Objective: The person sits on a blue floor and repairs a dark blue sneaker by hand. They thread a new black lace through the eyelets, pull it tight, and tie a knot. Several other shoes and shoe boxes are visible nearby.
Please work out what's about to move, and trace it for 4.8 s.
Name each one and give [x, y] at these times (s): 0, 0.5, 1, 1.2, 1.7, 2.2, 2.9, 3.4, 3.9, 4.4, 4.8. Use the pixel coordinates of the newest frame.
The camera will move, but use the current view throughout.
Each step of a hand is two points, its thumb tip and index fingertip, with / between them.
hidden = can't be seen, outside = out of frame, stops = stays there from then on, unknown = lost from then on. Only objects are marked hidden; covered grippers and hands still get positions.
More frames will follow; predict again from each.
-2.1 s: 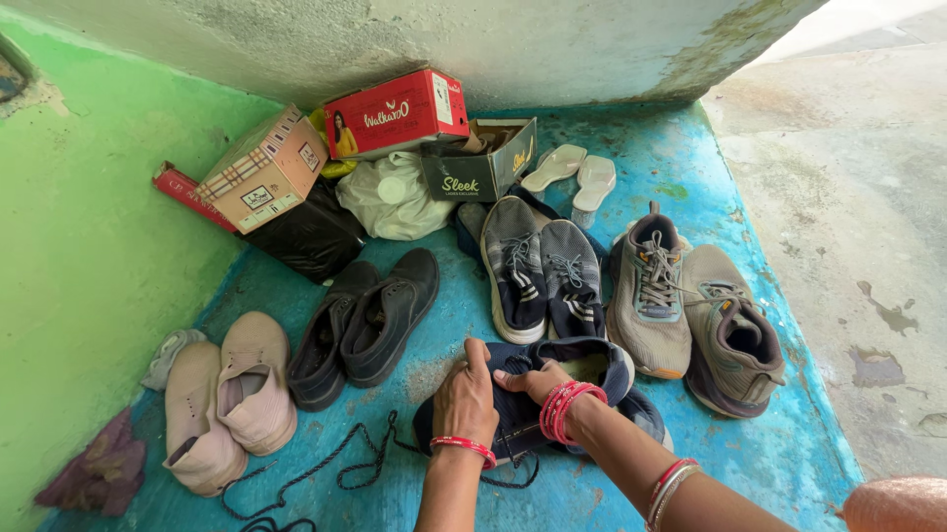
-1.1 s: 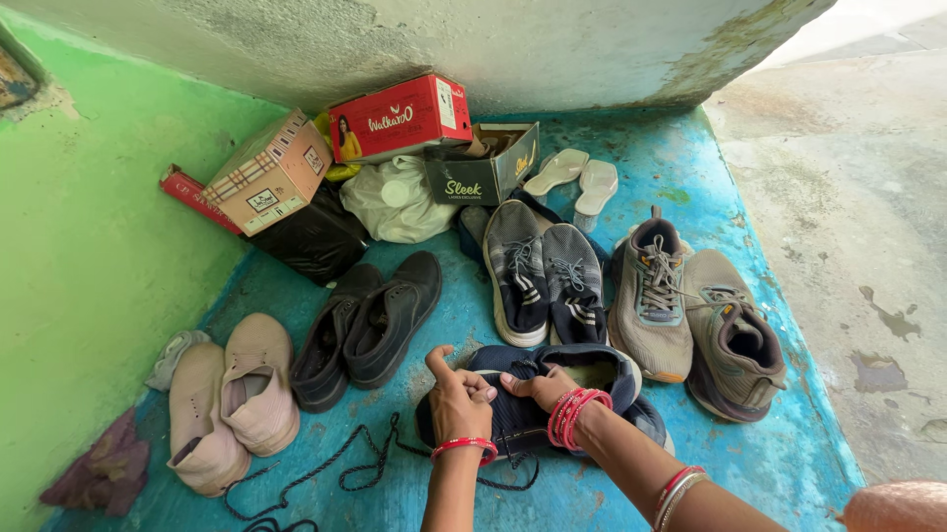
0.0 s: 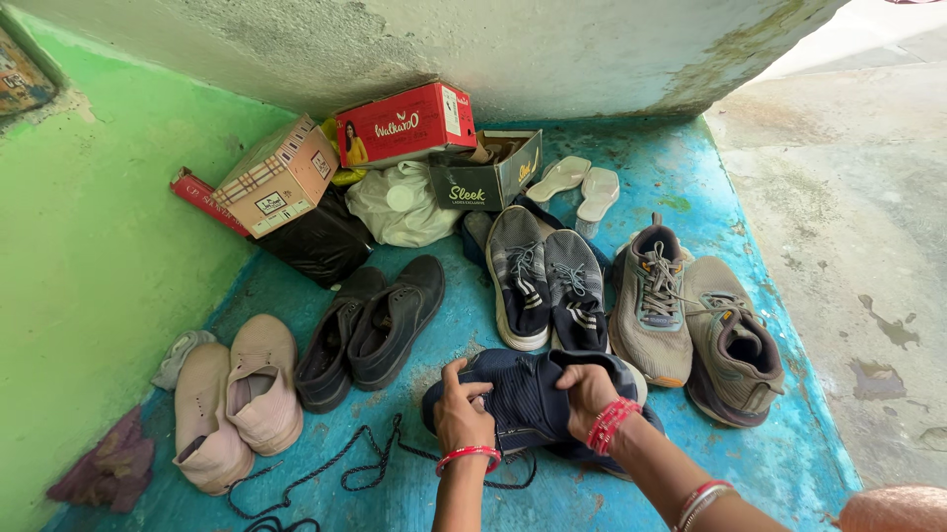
dark blue knit sneaker: [530, 399] [531, 408] [531, 412] [527, 405] [521, 405] [490, 406] [487, 418] [496, 418] [503, 416] [511, 415] [526, 411]
black shoelace: [522, 482] [522, 491] [507, 477] [506, 478] [505, 465] [549, 351] [510, 369] [514, 346] hidden hidden hidden
left hand: [478, 400]/[464, 361] [484, 408]/[471, 365] [451, 398]/[416, 387] [448, 395]/[430, 400] [441, 396]/[412, 407] [410, 407]/[386, 408] [433, 413]/[413, 401] [409, 425]/[409, 421] [422, 418]/[425, 416] [431, 411]/[434, 408] [444, 387]/[446, 385]
right hand: [561, 382]/[535, 376] [549, 388]/[535, 399] [546, 401]/[540, 409] [549, 395]/[546, 401] [579, 348]/[575, 344] [579, 337]/[573, 327] [527, 408]/[524, 404] [561, 339]/[539, 321] [513, 400]/[509, 399] [543, 379]/[552, 380] [542, 409]/[542, 415]

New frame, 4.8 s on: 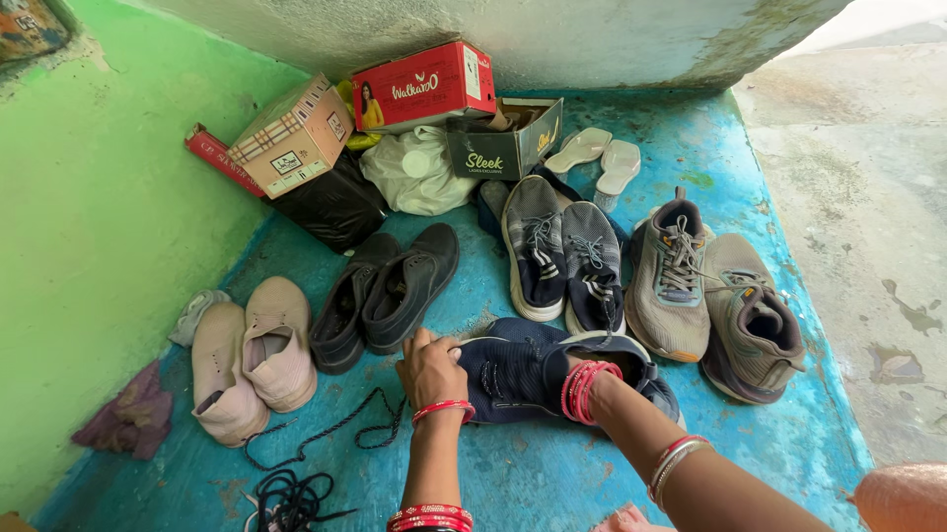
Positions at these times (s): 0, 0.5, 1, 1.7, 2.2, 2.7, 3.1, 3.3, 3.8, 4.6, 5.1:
dark blue knit sneaker: [536, 375] [534, 376] [539, 371] [532, 368] [509, 374] [508, 373] [512, 372] [510, 371] [508, 375] stops
black shoelace: hidden hidden hidden hidden [513, 317] [538, 292] [552, 306] [542, 310] [531, 316] stops
left hand: [456, 349]/[457, 346] [493, 375]/[492, 365] [504, 361]/[503, 356] [460, 354]/[429, 352] [470, 329]/[461, 319] [523, 326]/[525, 326] [551, 289]/[548, 291] [540, 290]/[535, 296] [537, 340]/[529, 337] [536, 343]/[531, 344] [499, 287]/[498, 286]
right hand: [551, 376]/[550, 381] [553, 376]/[549, 383] [541, 362]/[536, 370] [545, 348]/[542, 358] [524, 294]/[515, 309] [558, 231]/[551, 253] [525, 258]/[517, 279] [518, 260]/[502, 282] [524, 258]/[521, 271] [525, 281]/[519, 283] [513, 300]/[512, 305]

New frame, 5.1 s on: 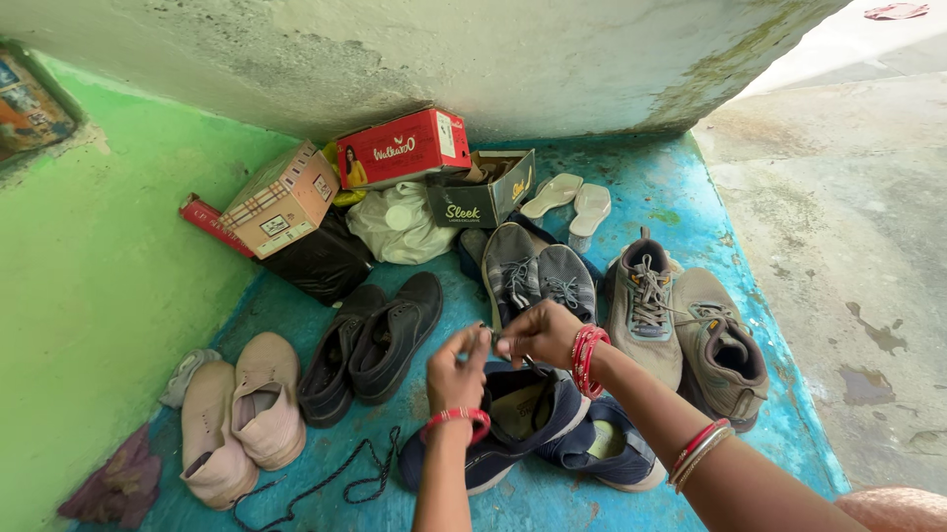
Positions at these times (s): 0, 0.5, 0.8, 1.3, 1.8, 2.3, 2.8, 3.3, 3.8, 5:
dark blue knit sneaker: [499, 427] [495, 428] [494, 425] [494, 422] [498, 428] [499, 419] [504, 426] [504, 436] [503, 427] [545, 386]
black shoelace: [515, 355] [490, 376] [504, 394] [498, 398] [497, 403] hidden hidden hidden hidden hidden
left hand: [485, 334]/[485, 332] [488, 359]/[489, 362] [500, 395]/[469, 408] [495, 397]/[486, 406] [495, 402]/[486, 399] [505, 393]/[500, 397] [455, 427]/[441, 407] [465, 443]/[477, 423] [478, 451]/[487, 406] [528, 373]/[460, 296]
right hand: [500, 345]/[500, 350] [501, 375]/[493, 368] [514, 388]/[513, 389] [521, 404]/[509, 400] [510, 400]/[505, 404] [530, 414]/[531, 409] [516, 433]/[509, 421] [507, 441]/[503, 418] [518, 420]/[516, 415] [557, 393]/[552, 390]

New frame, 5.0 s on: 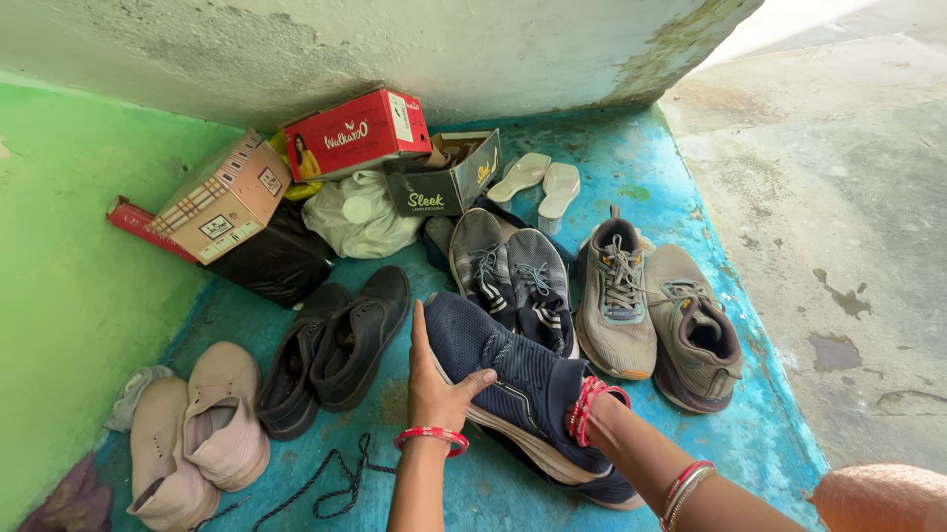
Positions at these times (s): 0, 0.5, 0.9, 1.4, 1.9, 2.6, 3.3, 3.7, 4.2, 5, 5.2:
dark blue knit sneaker: [515, 384] [518, 381] [517, 377] [519, 381] [523, 377] [520, 375] [517, 382] [514, 384] [514, 389] [507, 406] [507, 406]
left hand: [493, 377]/[417, 300] [491, 370]/[419, 296] [499, 372]/[491, 342] [503, 376]/[499, 344] [509, 371]/[508, 342] [506, 360]/[503, 348] [502, 370]/[500, 356] [497, 369]/[495, 358] [495, 380]/[493, 368] [504, 407]/[472, 382] [507, 411]/[475, 382]
right hand: [528, 388]/[524, 384] [523, 386]/[518, 382] [521, 386]/[517, 384] [524, 383]/[520, 380] [527, 389]/[524, 387] [528, 391]/[524, 389] [519, 388]/[516, 387] [523, 389]/[519, 388] [516, 391]/[513, 390] [499, 391]/[495, 389] [498, 393]/[496, 391]

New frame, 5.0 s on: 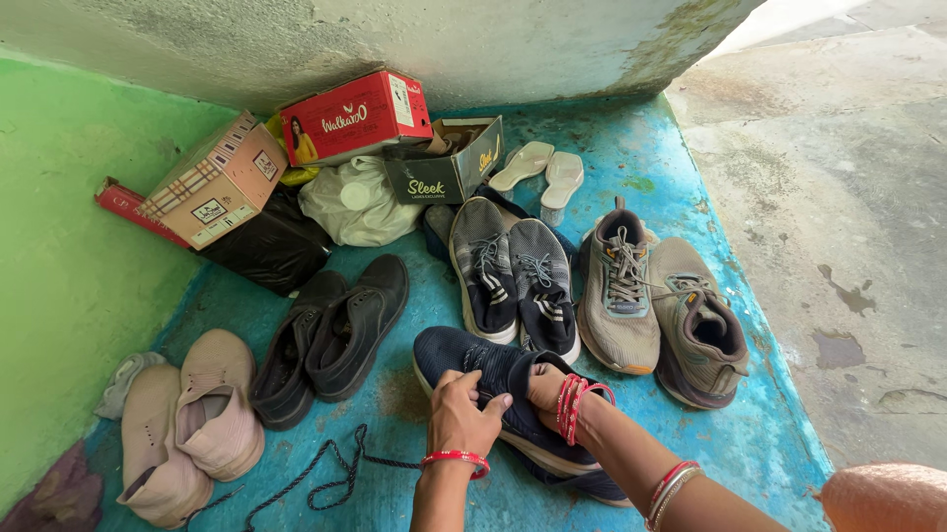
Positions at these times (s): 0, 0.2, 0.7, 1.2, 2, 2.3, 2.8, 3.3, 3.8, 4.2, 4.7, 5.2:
left hand: [508, 397]/[476, 372] [511, 401]/[478, 371] [517, 415]/[478, 380] [510, 416]/[497, 393] [482, 392]/[472, 369] [479, 394]/[472, 371] [484, 400]/[476, 374] [486, 391]/[484, 368] [482, 396]/[476, 374] stops
right hand: [501, 380]/[497, 379] [501, 383]/[498, 381] [511, 394]/[510, 395] [518, 412]/[515, 412] [534, 408]/[530, 406] [538, 409]/[532, 406] [542, 407]/[536, 403] [543, 406]/[537, 401] [537, 413]/[530, 407] [529, 422]/[522, 415] stops

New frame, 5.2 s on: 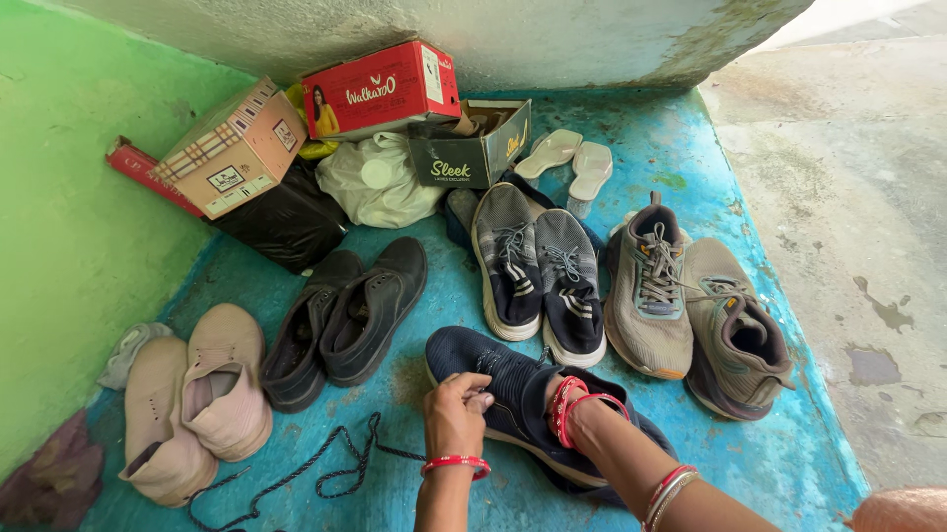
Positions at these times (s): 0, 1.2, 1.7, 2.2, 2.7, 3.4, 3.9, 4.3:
black shoelace: hidden [408, 395] [499, 414] [478, 406] [483, 380] [488, 386] [434, 478] [435, 485]
left hand: [489, 395]/[488, 375] [191, 321]/[201, 345] [511, 426]/[492, 407] [481, 404]/[466, 388] [480, 371]/[478, 367] [485, 381]/[487, 375] [487, 400]/[475, 355] [488, 391]/[447, 363]
right hand: [538, 421]/[529, 412] [546, 366]/[550, 345] [524, 372]/[542, 345] [513, 383]/[539, 351] [518, 379]/[516, 375] [522, 385]/[513, 375] [512, 382]/[511, 379] [513, 384]/[506, 381]

